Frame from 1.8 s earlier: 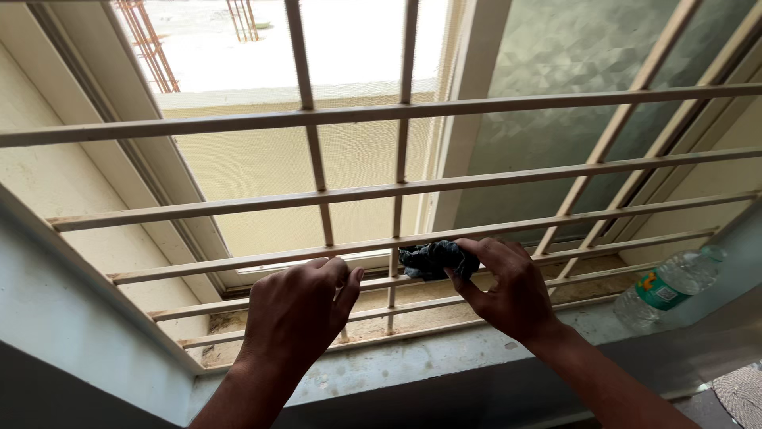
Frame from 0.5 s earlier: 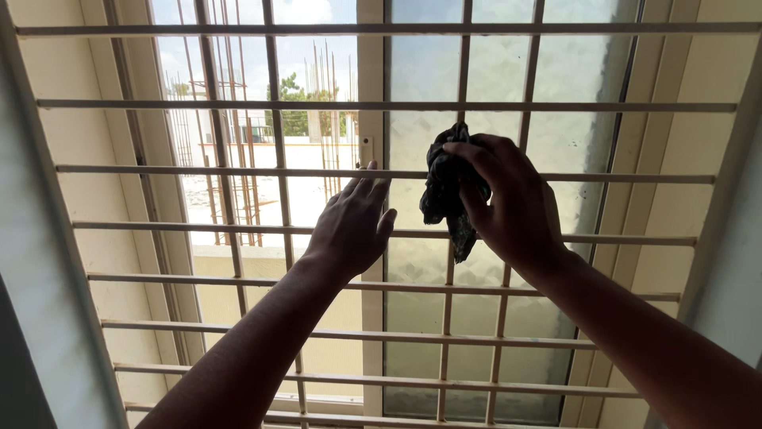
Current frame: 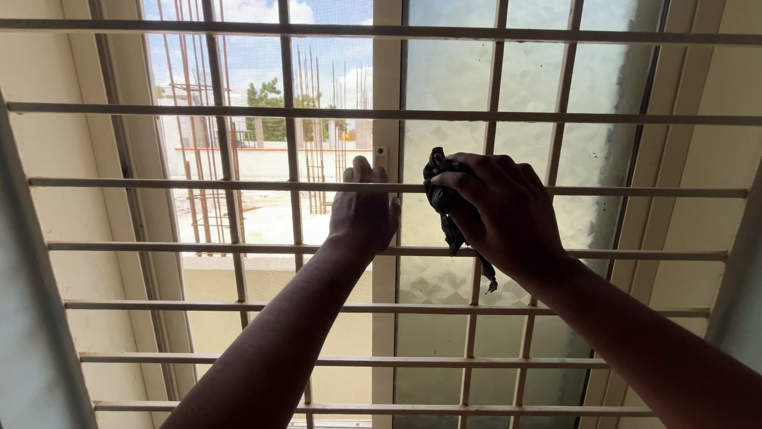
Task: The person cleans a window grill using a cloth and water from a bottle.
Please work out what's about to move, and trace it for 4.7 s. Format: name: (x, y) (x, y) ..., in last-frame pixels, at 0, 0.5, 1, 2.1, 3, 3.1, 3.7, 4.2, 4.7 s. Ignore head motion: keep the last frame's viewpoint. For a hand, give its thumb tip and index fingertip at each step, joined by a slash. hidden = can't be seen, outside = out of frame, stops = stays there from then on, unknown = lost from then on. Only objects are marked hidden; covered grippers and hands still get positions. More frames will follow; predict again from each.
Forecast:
dark crumpled cloth: (450, 200) (473, 201) (527, 237) (572, 214) (525, 215) (518, 221) (525, 210) (577, 238) (605, 256)
frosted glass sliding window panel: (506, 197) (498, 201) (439, 219) (429, 215) (368, 214) (357, 210) (316, 202) (289, 206) (302, 301)
left hand: (396, 204)/(376, 177) (384, 202)/(365, 197) (420, 232)/(445, 187) (403, 213)/(434, 176) (420, 231)/(442, 185) (432, 227)/(462, 191) (461, 208)/(451, 192) (417, 214)/(413, 207) (602, 312)/(559, 259)
right hand: (446, 202)/(441, 180) (471, 201)/(466, 178) (531, 235)/(520, 213) (559, 196)/(556, 196) (518, 207)/(512, 193) (516, 206)/(497, 208) (527, 180)/(526, 185) (596, 219)/(573, 190) (618, 263)/(656, 228)

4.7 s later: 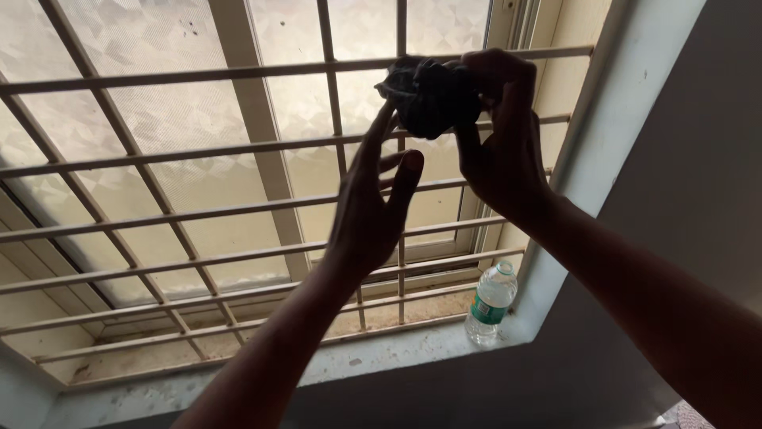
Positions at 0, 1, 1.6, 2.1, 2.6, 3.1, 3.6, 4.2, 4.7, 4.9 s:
dark crumpled cloth: (431, 95) (421, 303) (403, 307) stops
clear plastic water bottle with green label: (491, 304) (486, 285) (446, 292) (448, 293) (445, 291) (438, 294) (433, 295) (419, 294) (430, 313) (432, 310)
left hand: (418, 158)/(390, 103) (390, 298)/(420, 294) (378, 306)/(410, 297) (378, 308)/(409, 302) (380, 310)/(409, 302) (381, 308)/(411, 304) (382, 310)/(411, 306) (382, 310)/(411, 306) (372, 295)/(406, 297) (386, 291)/(403, 299)
right hand: (448, 102)/(477, 56) (467, 297)/(489, 255) (458, 316)/(436, 267) (455, 316)/(431, 271) (456, 315)/(430, 268) (459, 314)/(430, 270) (460, 313)/(430, 271) (459, 314)/(429, 271) (464, 312)/(491, 272) (473, 311)/(503, 278)

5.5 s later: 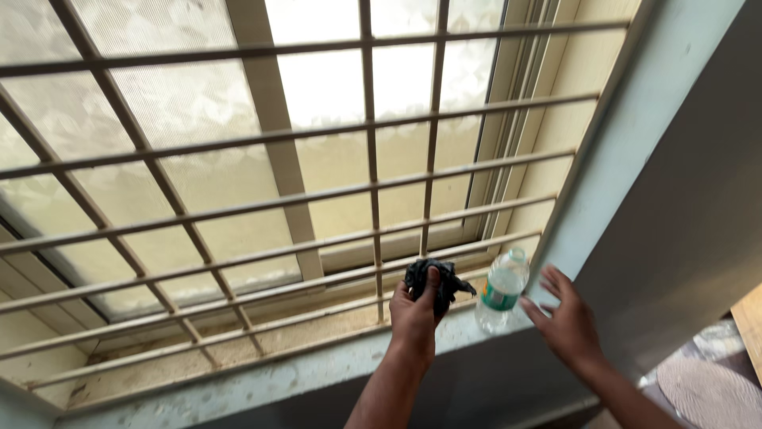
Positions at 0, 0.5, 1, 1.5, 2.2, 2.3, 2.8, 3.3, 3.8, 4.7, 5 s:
dark crumpled cloth: (433, 284) (477, 177) outside outside outside outside outside outside outside outside outside
left hand: (433, 272)/(432, 276) (494, 168)/(484, 170) outside outside outside outside outside outside outside outside outside
right hand: (522, 300)/(549, 266) (484, 207)/(502, 147) outside outside outside outside outside outside outside outside outside

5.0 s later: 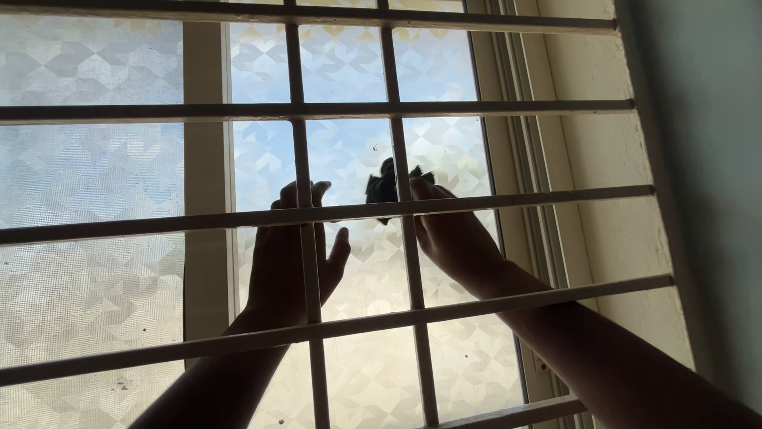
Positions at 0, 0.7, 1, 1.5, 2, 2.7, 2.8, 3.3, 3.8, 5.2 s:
dark crumpled cloth: (394, 191) (316, 158) (380, 170) (336, 176) (325, 312) (313, 323) (313, 329) (336, 243) (328, 276) (357, 342)
left hand: (342, 235)/(328, 193) (319, 164)/(312, 151) (366, 180)/(371, 158) (333, 182)/(332, 166) (295, 309)/(297, 281) (325, 309)/(300, 281) (329, 321)/(302, 277) (304, 289)/(297, 264) (186, 383)/(183, 377) (325, 346)/(318, 335)
right hand: (405, 223)/(398, 190) (435, 202)/(435, 193) (419, 219)/(415, 208) (417, 223)/(418, 200) (380, 235)/(378, 223) (321, 334)/(295, 308) (326, 334)/(298, 313) (350, 258)/(325, 232) (338, 294)/(321, 276) (444, 315)/(436, 315)

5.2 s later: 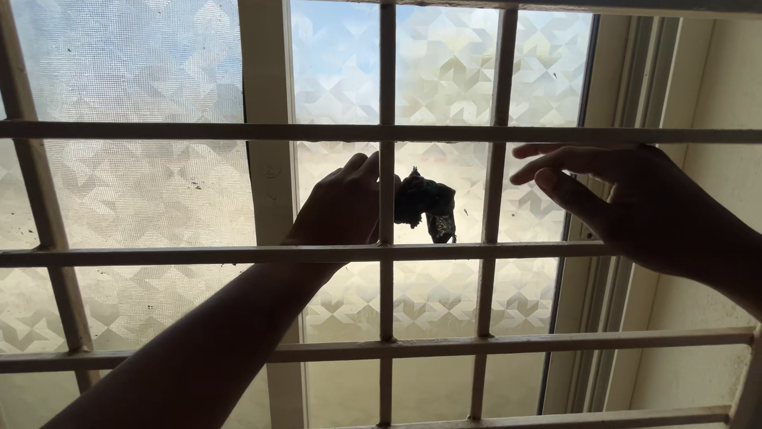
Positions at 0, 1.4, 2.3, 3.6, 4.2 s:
dark crumpled cloth: (421, 204) (523, 220) (521, 192) (368, 298) (398, 235)
left hand: (387, 203)/(382, 191) (399, 197)/(408, 171) (392, 202)/(385, 186) (392, 158)/(386, 145) (364, 168)/(388, 144)
right hand: (539, 182)/(523, 183) (525, 234)/(511, 207) (531, 198)/(526, 167) (394, 303)/(361, 286) (413, 247)/(385, 239)

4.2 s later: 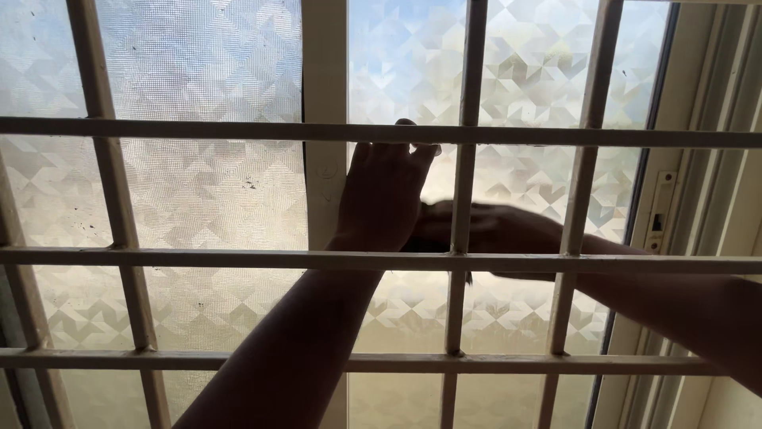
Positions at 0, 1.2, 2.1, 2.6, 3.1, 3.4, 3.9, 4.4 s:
dark crumpled cloth: (438, 236) (496, 232) (439, 254) (387, 321) (369, 215) (395, 310) (436, 303) (464, 367)
left hand: (405, 167)/(431, 140) (411, 259)/(399, 232) (377, 306)/(383, 254) (324, 263)/(337, 230) (331, 268)/(339, 233) (388, 311)/(386, 257) (409, 293)/(415, 259) (480, 380)/(504, 373)
right hand: (454, 249)/(424, 240) (515, 247)/(472, 243) (463, 272)/(432, 269) (429, 313)/(380, 333) (387, 238)/(367, 232) (418, 331)/(373, 312) (464, 264)/(454, 248) (563, 203)/(572, 187)

